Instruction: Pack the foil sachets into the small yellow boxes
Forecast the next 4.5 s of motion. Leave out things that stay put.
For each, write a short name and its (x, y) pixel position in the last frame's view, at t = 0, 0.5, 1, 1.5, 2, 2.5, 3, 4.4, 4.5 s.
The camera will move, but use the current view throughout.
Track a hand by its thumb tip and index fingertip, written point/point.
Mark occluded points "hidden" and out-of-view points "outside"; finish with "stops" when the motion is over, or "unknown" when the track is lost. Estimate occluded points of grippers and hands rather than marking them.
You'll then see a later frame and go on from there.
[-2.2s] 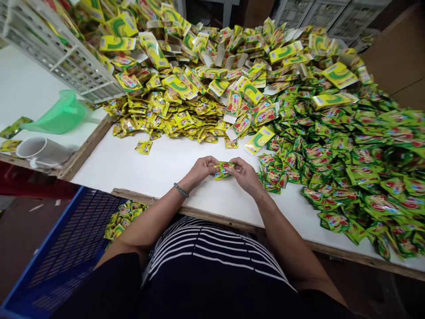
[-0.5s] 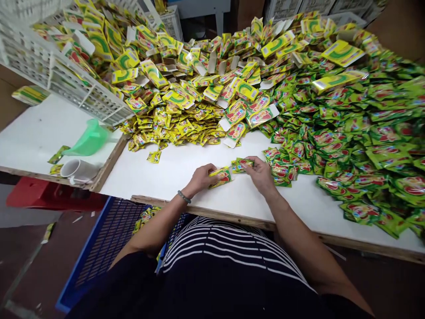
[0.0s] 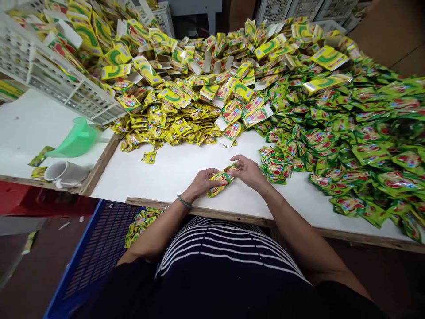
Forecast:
small yellow box: (218, 183) (214, 180) (212, 185) (210, 180) (210, 185) (210, 191) (159, 200) hidden hidden
small yellow box: (231, 133) (231, 133) (231, 133) (231, 133) (231, 133) (231, 133) (231, 133) (193, 157) (186, 153)
left hand: (227, 184)/(222, 177) (223, 179)/(220, 171) (219, 178)/(215, 174) (217, 175)/(213, 164) (215, 179)/(207, 169) (214, 178)/(212, 170) (173, 189)/(175, 186) (192, 146)/(187, 147) (186, 143)/(183, 145)
right hand: (229, 171)/(229, 164) (222, 166)/(224, 169) (218, 173)/(216, 178) (220, 172)/(217, 173) (217, 175)/(215, 175) (221, 179)/(217, 178) (211, 161)/(209, 153) (204, 147)/(205, 150) (205, 156)/(211, 155)

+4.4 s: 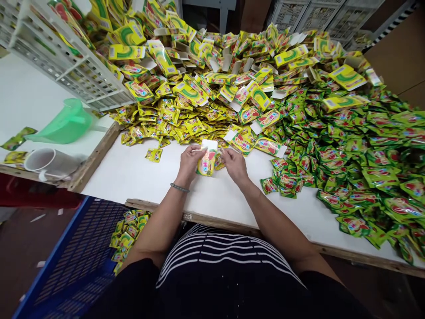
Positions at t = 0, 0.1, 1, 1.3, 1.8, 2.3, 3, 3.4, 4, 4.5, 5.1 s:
small yellow box: (207, 160) (200, 155) (221, 180) (225, 183) (224, 185) (223, 189) (224, 187) (223, 184) (223, 180) stops
yellow foil sachet: (220, 161) (216, 161) (233, 170) (242, 174) (239, 175) (238, 182) hidden hidden hidden hidden hidden
green foil sachet: hidden hidden (273, 181) (270, 181) (262, 185) (242, 175) (241, 175) (237, 169) hidden hidden hidden
left hand: (209, 148)/(200, 148) (202, 144)/(195, 145) (232, 172)/(227, 169) (238, 177)/(231, 174) (235, 178)/(229, 175) (235, 184)/(233, 178) (235, 181)/(234, 173) (235, 177)/(231, 170) (233, 169)/(229, 162) (227, 162)/(224, 160) (229, 168)/(222, 160)
right hand: (219, 150)/(217, 153) (215, 160)/(221, 158) (237, 170)/(242, 171) (267, 181)/(268, 180) (255, 183)/(258, 180) (235, 179)/(239, 169) (238, 171)/(237, 172) (243, 165)/(243, 164) (234, 170)/(232, 175) (232, 169)/(229, 170) (229, 169)/(230, 171)

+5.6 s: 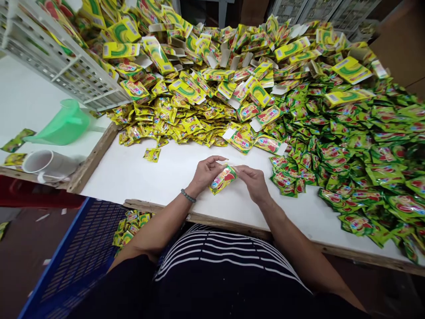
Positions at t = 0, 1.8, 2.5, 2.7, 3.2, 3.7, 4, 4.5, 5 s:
small yellow box: (240, 140) (225, 177) (227, 176) (222, 174) (226, 174) (225, 173) (226, 172) (227, 172) (227, 167)
yellow foil sachet: hidden (254, 141) (242, 167) (235, 166) (238, 165) hidden hidden hidden hidden
green foil sachet: hidden (252, 166) (252, 166) (248, 165) (247, 164) (240, 163) (239, 160) hidden hidden
left hand: (228, 167)/(226, 161) (234, 175)/(224, 168) (237, 171)/(232, 165) (232, 170)/(226, 163) (235, 170)/(231, 161) (237, 168)/(234, 159) (237, 168)/(234, 159) (236, 167)/(233, 158) (235, 160)/(229, 156)
right hand: (233, 171)/(229, 171) (251, 139)/(259, 144) (249, 162)/(250, 167) (243, 163)/(252, 164) (240, 162)/(244, 164) (243, 162)/(242, 161) (239, 163)/(239, 157) (240, 162)/(241, 154) (244, 161)/(245, 157)

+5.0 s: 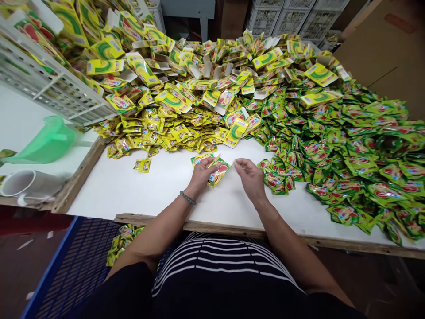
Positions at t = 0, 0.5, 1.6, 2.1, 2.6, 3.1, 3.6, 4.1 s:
small yellow box: (218, 172) (222, 176) (220, 179) (153, 214) hidden hidden hidden hidden
yellow foil sachet: hidden hidden hidden hidden hidden (220, 152) (227, 164) (244, 162)
left hand: (223, 165)/(219, 162) (228, 170)/(226, 161) (225, 169)/(223, 162) (169, 208)/(173, 205) (208, 152)/(201, 145) (218, 155)/(215, 150) (225, 169)/(218, 160) (251, 165)/(241, 160)
right hand: (233, 165)/(233, 161) (231, 168)/(230, 171) (229, 174)/(226, 164) (253, 165)/(259, 157) (248, 166)/(252, 158) (253, 166)/(253, 159) (252, 182)/(255, 174) (254, 159)/(252, 159)

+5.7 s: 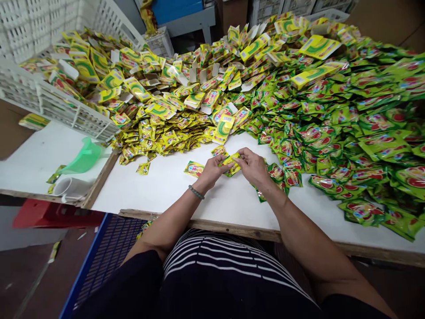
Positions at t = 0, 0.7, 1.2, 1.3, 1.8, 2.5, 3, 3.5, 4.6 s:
small yellow box: (195, 168) (195, 178) (218, 177) (222, 177) (218, 180) (218, 179) (219, 177) (213, 171) (218, 174)
green foil sachet: (232, 167) (232, 166) (231, 165) (230, 165) (224, 166) hidden hidden hidden hidden
left hand: (236, 166)/(230, 162) (199, 177)/(201, 166) (226, 170)/(221, 167) (229, 172)/(223, 167) (225, 171)/(223, 164) (224, 173)/(223, 166) (223, 173)/(223, 165) (214, 162)/(209, 154) (217, 166)/(214, 158)

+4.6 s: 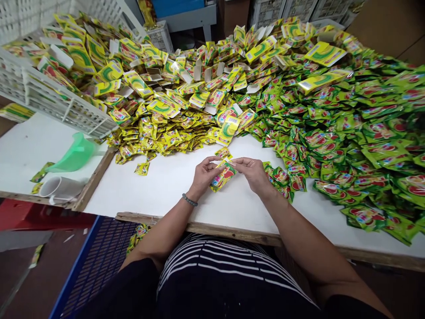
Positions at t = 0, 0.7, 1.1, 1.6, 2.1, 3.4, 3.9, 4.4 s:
small yellow box: (223, 175) (218, 177) (189, 191) (179, 191) stops
yellow foil sachet: (223, 153) (223, 153) (223, 153) (224, 151) (234, 161) hidden (249, 156) (243, 155)
green foil sachet: (268, 167) (268, 167) (261, 168) (250, 160) (246, 161) hidden (254, 156) (250, 156)
small yellow box: (228, 129) (228, 129) (228, 129) (228, 129) (228, 129) (223, 162) (220, 170) (228, 172)
left hand: (226, 168)/(221, 160) (223, 166)/(221, 159) (203, 183)/(200, 177) (227, 155)/(221, 153) (243, 169)/(232, 160) (226, 161)/(219, 157) (227, 173)/(221, 160) (234, 169)/(230, 165)
right hand: (229, 164)/(229, 163) (224, 168)/(219, 164) (255, 166)/(264, 158) (246, 159)/(248, 158) (241, 158)/(241, 152) unknown

